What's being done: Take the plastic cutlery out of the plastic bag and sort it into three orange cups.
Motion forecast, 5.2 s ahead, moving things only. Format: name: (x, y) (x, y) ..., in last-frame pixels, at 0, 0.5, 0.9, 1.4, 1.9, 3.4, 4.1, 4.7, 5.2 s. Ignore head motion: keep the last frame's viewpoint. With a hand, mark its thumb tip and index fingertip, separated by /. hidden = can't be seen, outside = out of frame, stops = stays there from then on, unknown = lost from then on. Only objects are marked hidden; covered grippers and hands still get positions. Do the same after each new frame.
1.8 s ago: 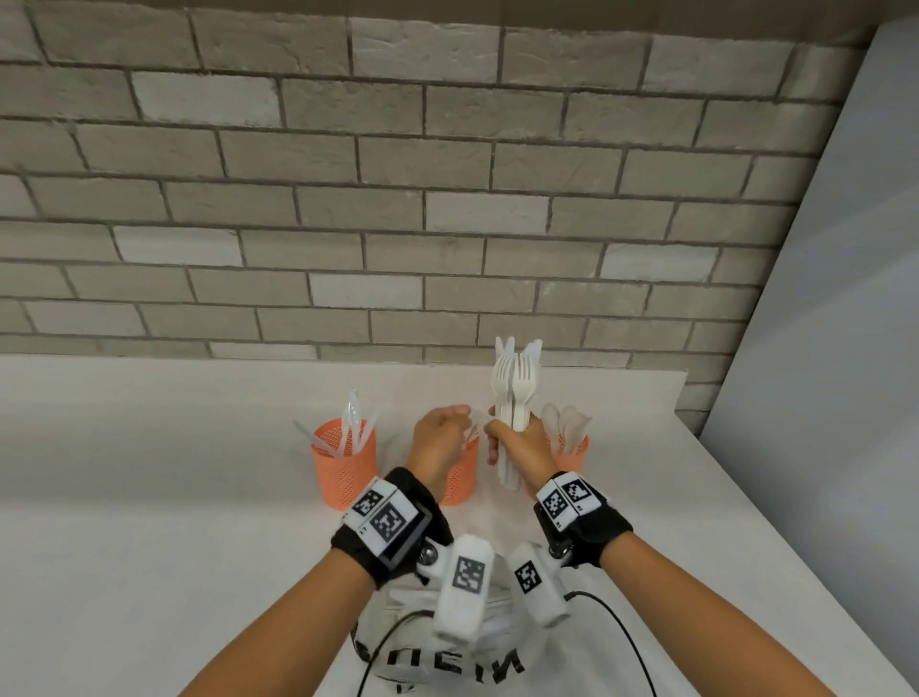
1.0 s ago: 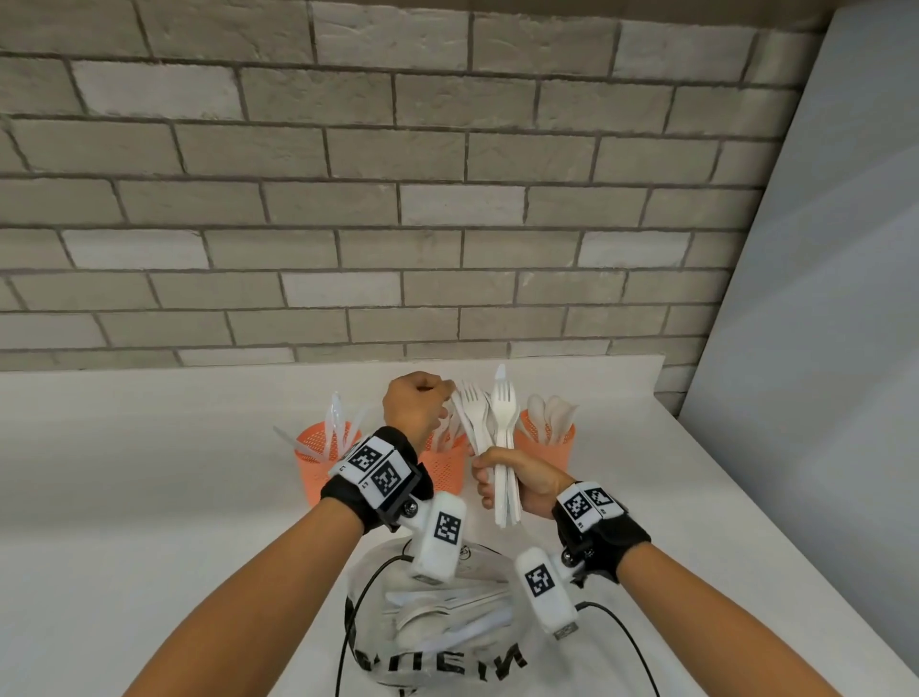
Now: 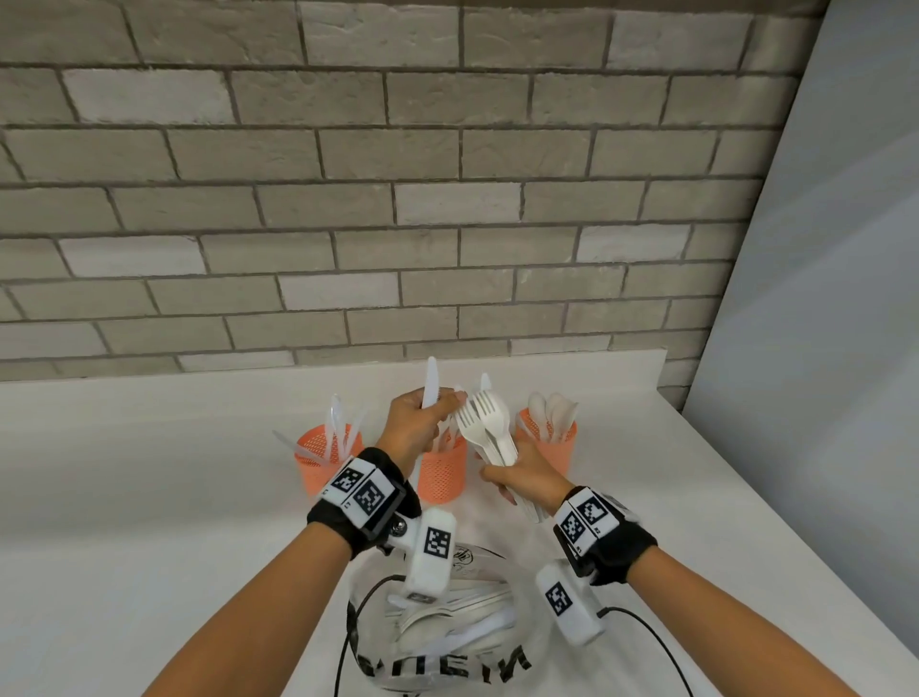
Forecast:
bunch of white plastic cutlery: (492, 438) (491, 444) (488, 444) (484, 444) (483, 445) (517, 440) (495, 442) (498, 436) (496, 420)
white plastic knives: (429, 400) (423, 395) (381, 388) (401, 419) (421, 400) (445, 435) (428, 432) (327, 395) (307, 402)
left hand: (461, 390)/(461, 394) (457, 389)/(454, 404) (350, 346)/(377, 355) (437, 404)/(440, 404) (458, 395)/(449, 407) (475, 407)/(480, 422) (430, 406)/(450, 413) (336, 373)/(346, 374) (324, 369)/(323, 385)
right hand: (482, 471)/(480, 454) (481, 480)/(481, 471) (487, 476)/(485, 465) (496, 464)/(501, 450) (494, 470)/(497, 452) (493, 457)/(463, 443) (469, 457)/(467, 458) (474, 452)/(462, 444) (469, 419)/(481, 433)

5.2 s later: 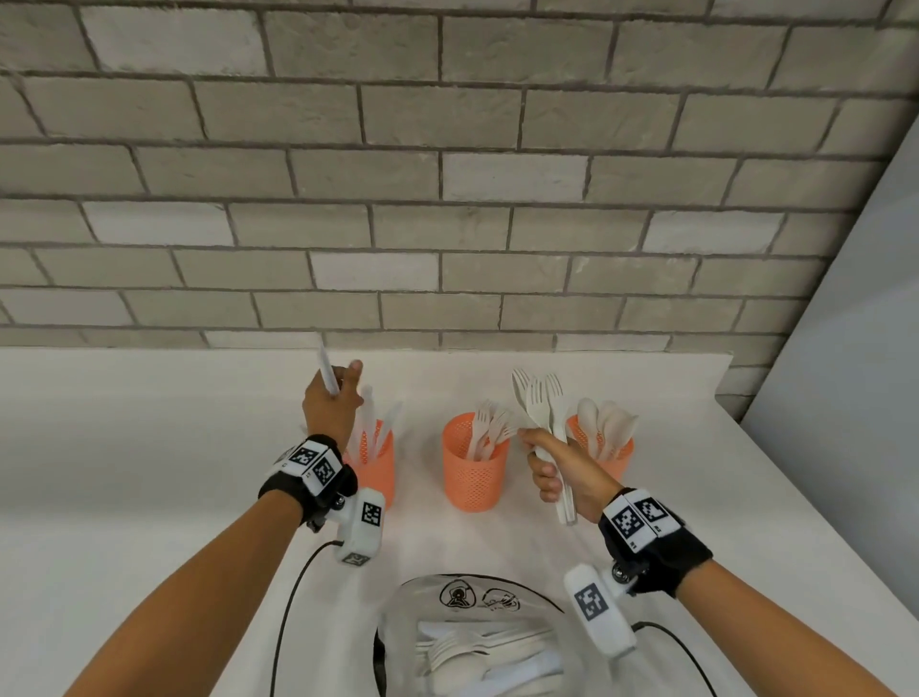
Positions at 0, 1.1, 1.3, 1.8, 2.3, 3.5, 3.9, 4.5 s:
bunch of white plastic cutlery: (549, 435) (537, 435) (540, 436) (547, 445) (549, 459) (555, 456) (555, 460) (600, 450)
white plastic knives: (336, 395) (370, 429) stops
white plastic forks: hidden hidden hidden hidden hidden (481, 452) (493, 464) (460, 359)
left hand: (356, 361)/(354, 378) (525, 419)/(513, 425) (545, 421)/(515, 422) (534, 414)/(526, 432) (490, 416)/(505, 428) (487, 408)/(499, 429) (506, 431)/(512, 442) (457, 332)/(466, 332)
right hand: (517, 431)/(531, 449) (512, 438)/(509, 451) (516, 447)/(513, 456) (513, 469)/(524, 457) (506, 470)/(509, 469) (531, 446)/(525, 452) (528, 456)/(523, 458) (572, 455)/(556, 454)

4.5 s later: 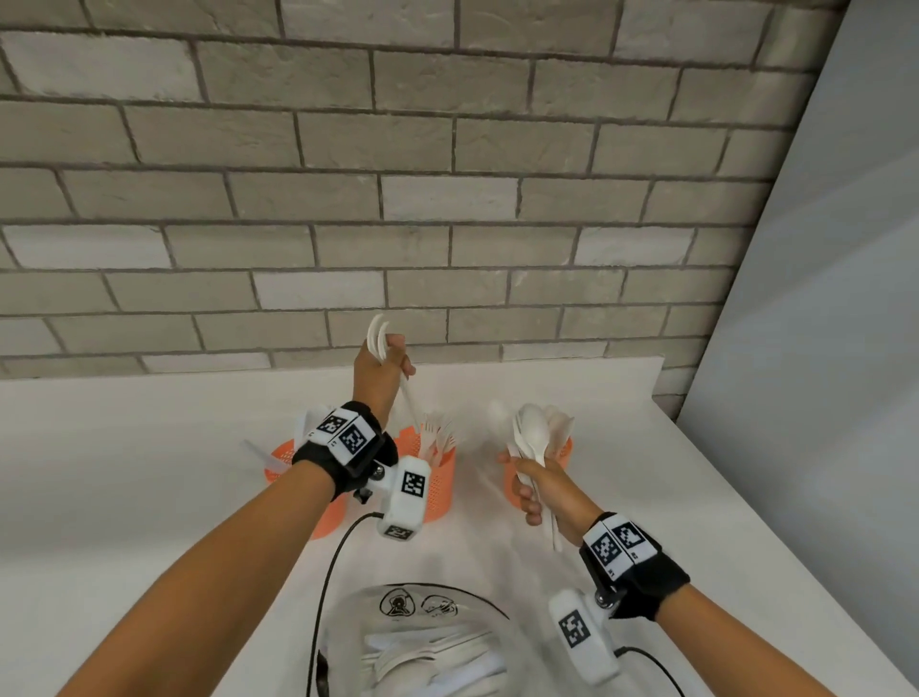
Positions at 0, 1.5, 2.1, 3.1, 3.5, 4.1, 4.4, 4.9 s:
bunch of white plastic cutlery: (536, 451) (510, 457) (518, 449) (581, 445) (593, 438) (569, 436) (558, 435) (541, 434)
white plastic forks: (395, 371) (425, 438) stops
left hand: (397, 346)/(405, 345) (470, 434)/(473, 433) (487, 434)/(489, 440) (415, 417)/(408, 404) (425, 419)/(399, 400) unknown
right hand: (511, 458)/(496, 458) (485, 440)/(478, 458) (495, 444)/(483, 451) (559, 443)/(553, 441) (553, 430)/(558, 440) unknown

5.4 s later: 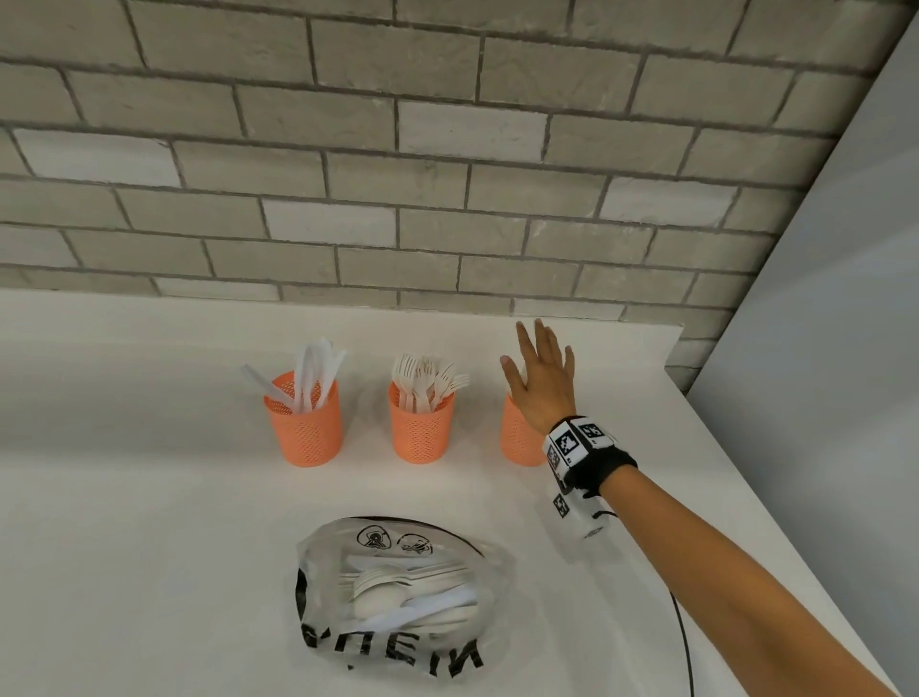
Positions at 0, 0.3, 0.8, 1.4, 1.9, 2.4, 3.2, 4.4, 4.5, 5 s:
bunch of white plastic cutlery: hidden hidden (403, 567) hidden hidden hidden hidden hidden hidden (386, 529)
clear printed plastic bag: (399, 596) (399, 596) (399, 596) (399, 596) (399, 596) (399, 596) (399, 596) (399, 596) (399, 596) (375, 571)

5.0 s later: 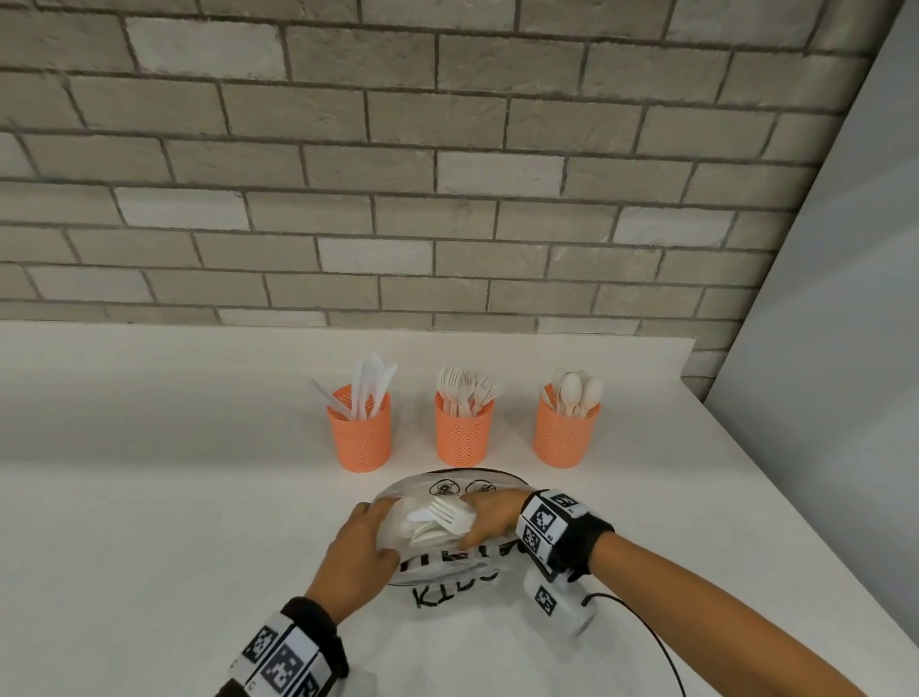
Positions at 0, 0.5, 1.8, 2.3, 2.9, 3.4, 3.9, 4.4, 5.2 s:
bunch of white plastic cutlery: (442, 520) (437, 506) (502, 366) (499, 371) (509, 373) (508, 379) (509, 387) (514, 396) (517, 411)
left hand: (389, 550)/(399, 493) (365, 520)/(384, 488) (488, 418)/(509, 407) (493, 402)/(514, 396) (496, 416)/(517, 424) (483, 331)/(488, 321) (472, 323)/(481, 326) (485, 326)/(486, 314) (466, 312)/(464, 313)
right hand: (451, 544)/(453, 498) (443, 532)/(429, 516) (472, 366)/(477, 371) (464, 384)/(478, 373) (482, 379)/(486, 383) (486, 397)/(495, 391) (493, 416)/(501, 412) (495, 435)/(505, 429) (491, 429)/(503, 426)

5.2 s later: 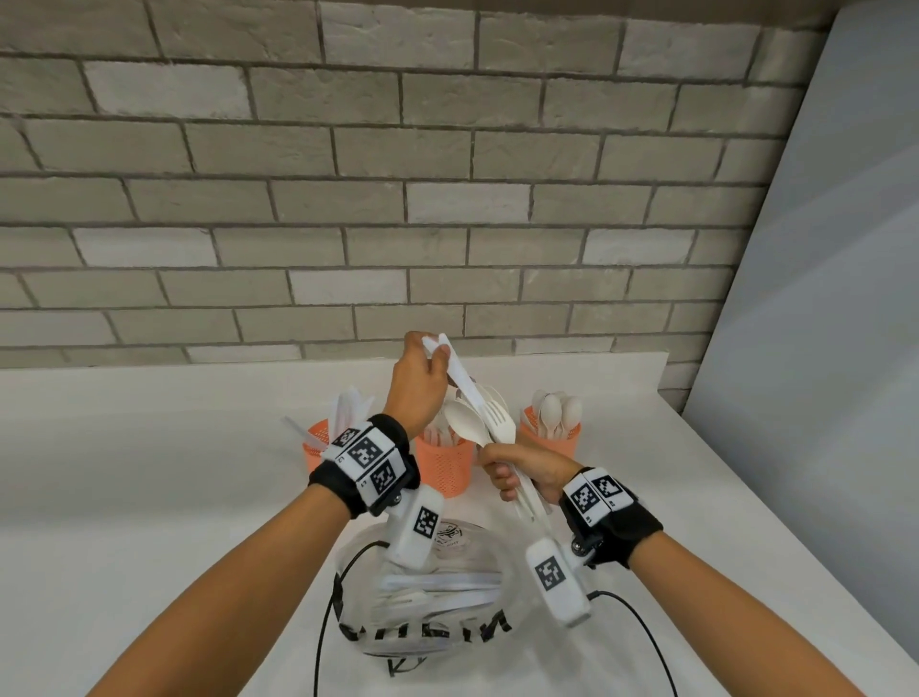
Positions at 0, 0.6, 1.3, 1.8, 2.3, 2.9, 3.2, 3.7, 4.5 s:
bunch of white plastic cutlery: (497, 438) (499, 436) (481, 420) (482, 402) (482, 408) (450, 437) (466, 428) (454, 438) (480, 433)
white plastic knives: (459, 377) (375, 337) (350, 414) stops
white plastic fork: hidden hidden hidden hidden hidden (402, 414) (416, 437) (422, 400) (429, 409)
left hand: (440, 341)/(439, 342) (348, 315)/(335, 302) (343, 420)/(345, 390) (420, 391)/(427, 393) (456, 385)/(463, 388) (383, 378)/(411, 379) (436, 361)/(463, 409) (457, 401)/(450, 396) (450, 395)/(459, 412)
right hand: (472, 459)/(484, 456) (474, 450)/(483, 448) (447, 416)/(455, 422) (465, 406)/(469, 405) (447, 419)/(467, 408) (420, 468)/(438, 461) (434, 416)/(439, 435) (421, 442)/(422, 451) (463, 412)/(447, 434)

